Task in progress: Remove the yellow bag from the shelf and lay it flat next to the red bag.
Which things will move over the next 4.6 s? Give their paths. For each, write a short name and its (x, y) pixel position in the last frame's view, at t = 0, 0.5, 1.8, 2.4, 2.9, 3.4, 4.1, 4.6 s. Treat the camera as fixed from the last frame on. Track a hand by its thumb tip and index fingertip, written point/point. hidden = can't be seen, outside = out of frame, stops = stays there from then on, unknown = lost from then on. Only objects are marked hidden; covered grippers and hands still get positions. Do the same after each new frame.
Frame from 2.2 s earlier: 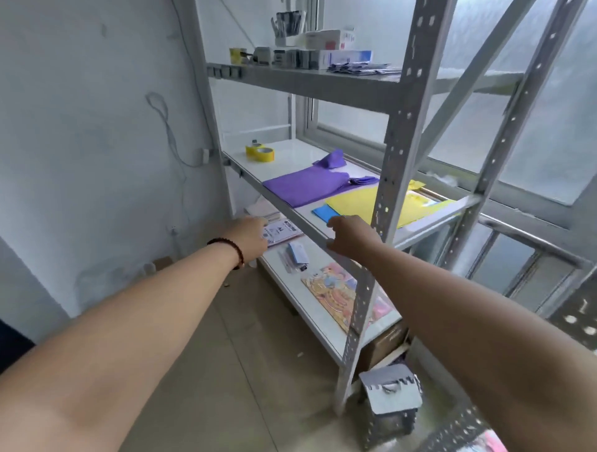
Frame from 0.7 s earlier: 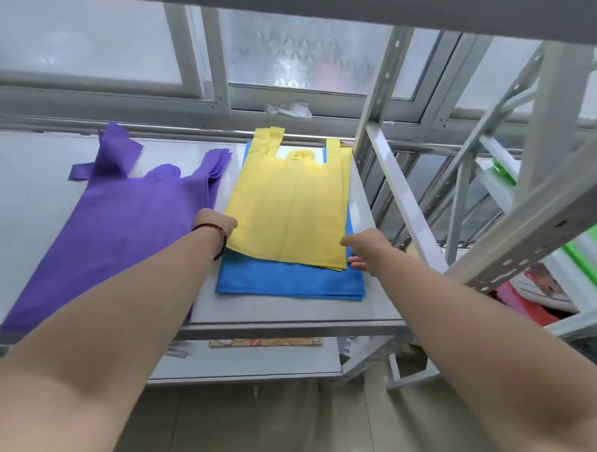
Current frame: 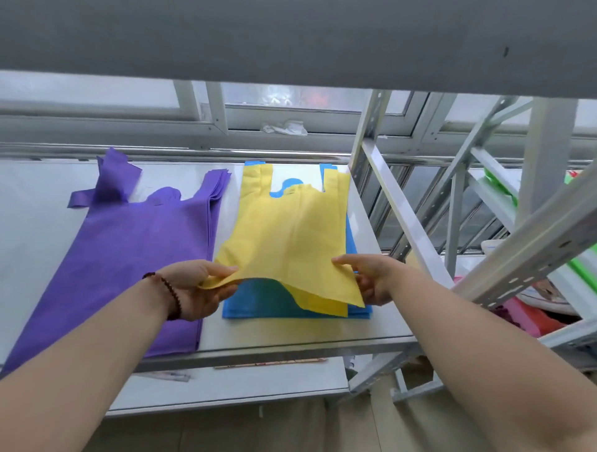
yellow fabric bag: (289, 238) (290, 251) (338, 430) outside outside outside outside outside
left hand: (237, 272)/(239, 277) (251, 269)/(239, 269) outside/(269, 432) outside outside outside outside outside
right hand: (331, 262)/(342, 276) (328, 211)/(327, 230) (421, 291)/(408, 250) outside outside outside outside outside

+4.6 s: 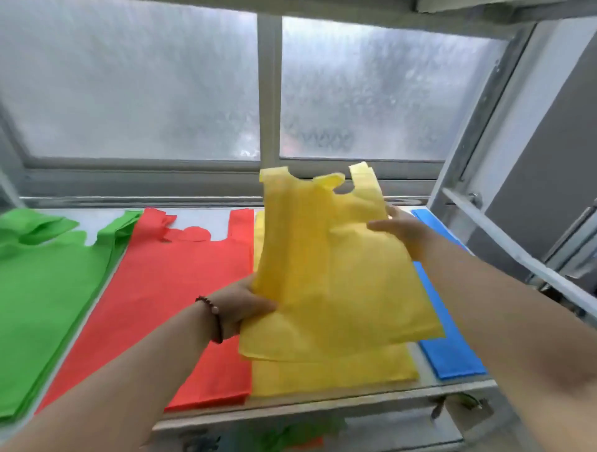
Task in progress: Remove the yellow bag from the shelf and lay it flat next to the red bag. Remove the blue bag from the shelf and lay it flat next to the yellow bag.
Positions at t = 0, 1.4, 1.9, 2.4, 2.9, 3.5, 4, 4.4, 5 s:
yellow fabric bag: (331, 275) (299, 280) stops
left hand: (289, 318)/(291, 295) outside unknown
right hand: (364, 235)/(359, 213) (134, 290)/(112, 255) unknown

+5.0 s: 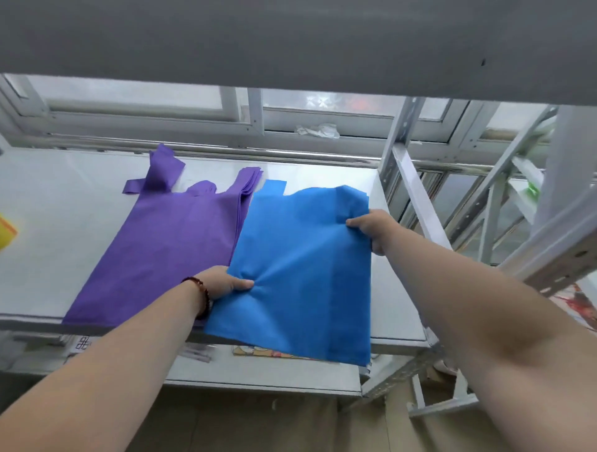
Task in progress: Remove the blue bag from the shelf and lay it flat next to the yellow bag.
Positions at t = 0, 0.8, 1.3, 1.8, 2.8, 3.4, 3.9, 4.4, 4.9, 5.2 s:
blue fabric bag: (300, 270) (511, 342) outside outside outside outside outside outside outside outside
left hand: (254, 289)/(255, 286) (376, 343)/(380, 347) outside outside outside outside outside outside outside outside
right hand: (345, 226)/(344, 221) outside unknown

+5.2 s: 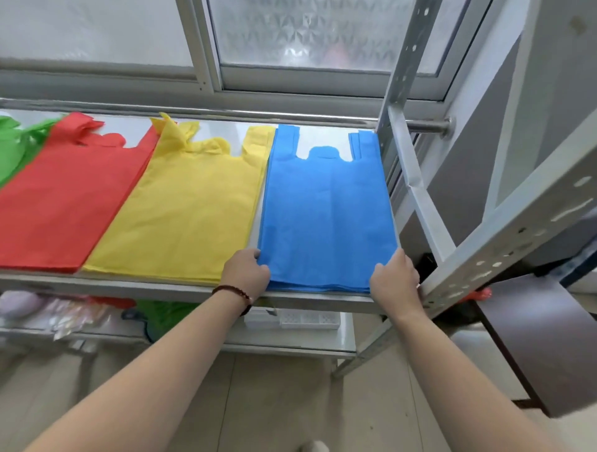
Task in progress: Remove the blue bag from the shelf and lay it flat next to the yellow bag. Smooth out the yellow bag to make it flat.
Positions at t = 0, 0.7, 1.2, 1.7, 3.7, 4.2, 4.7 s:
blue fabric bag: (326, 219) (321, 225) (321, 223) (325, 222) (341, 243) (320, 222) (320, 222)
left hand: (262, 264)/(267, 269) (274, 250)/(257, 241) (283, 241)/(278, 263) (281, 265)/(279, 266) unknown
right hand: (384, 268)/(389, 261) (367, 275)/(392, 272) (387, 267)/(384, 277) (396, 281)/(391, 267) (381, 176)/(401, 167) (379, 273)/(398, 250) (269, 255)/(287, 221)

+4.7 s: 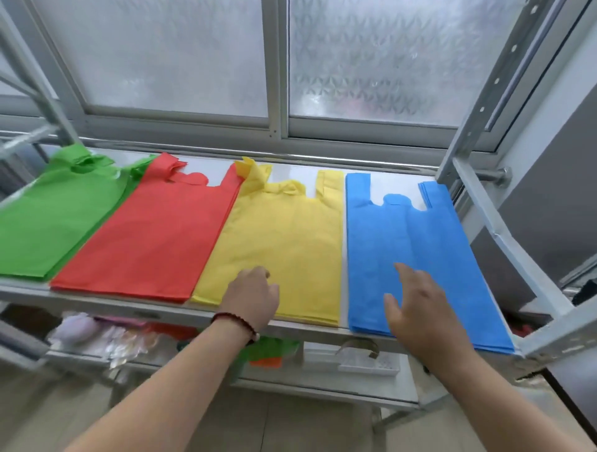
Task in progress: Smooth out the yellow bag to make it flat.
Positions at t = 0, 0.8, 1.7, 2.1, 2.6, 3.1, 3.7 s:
yellow fabric bag: (282, 247) (266, 246) (264, 278) (260, 274) (262, 269) (261, 262) (257, 262)
left hand: (275, 279)/(267, 271) (220, 267)/(217, 255) (222, 330)/(217, 336) (218, 337)/(210, 339) (220, 322)/(215, 335) (220, 302)/(212, 324) (213, 329)/(206, 333)
right hand: (387, 299)/(398, 266) (315, 282)/(313, 287) (321, 333)/(320, 341) (304, 345)/(306, 342) (300, 348)/(300, 336) (314, 315)/(316, 331) (316, 341)/(316, 342)

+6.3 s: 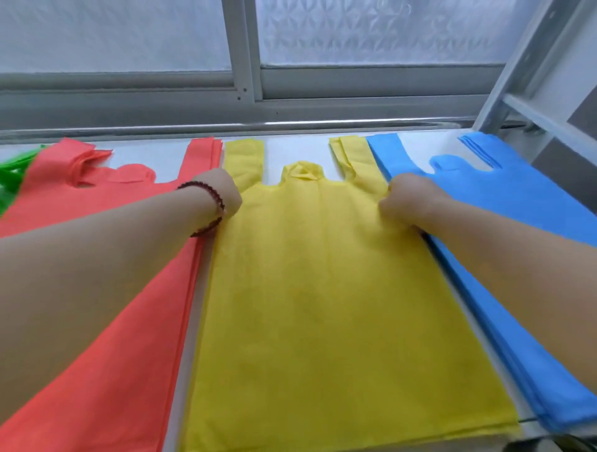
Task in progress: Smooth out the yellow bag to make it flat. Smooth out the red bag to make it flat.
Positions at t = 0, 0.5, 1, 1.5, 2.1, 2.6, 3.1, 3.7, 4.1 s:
yellow fabric bag: (326, 294) (333, 277) stops
stack of red fabric bags: (107, 326) (107, 326) (107, 326) (107, 326) (37, 306) outside outside (86, 361) (144, 346)
left hand: (218, 189)/(216, 202) (246, 344)/(229, 319) (213, 437)/(148, 363) outside outside outside outside outside unknown
right hand: (394, 200)/(396, 207) (472, 348)/(450, 351) (501, 419)/(500, 384) (51, 446)/(135, 366) (145, 382)/(156, 382) (111, 434)/outside outside (158, 290)/(149, 298) (165, 180)/(153, 195)

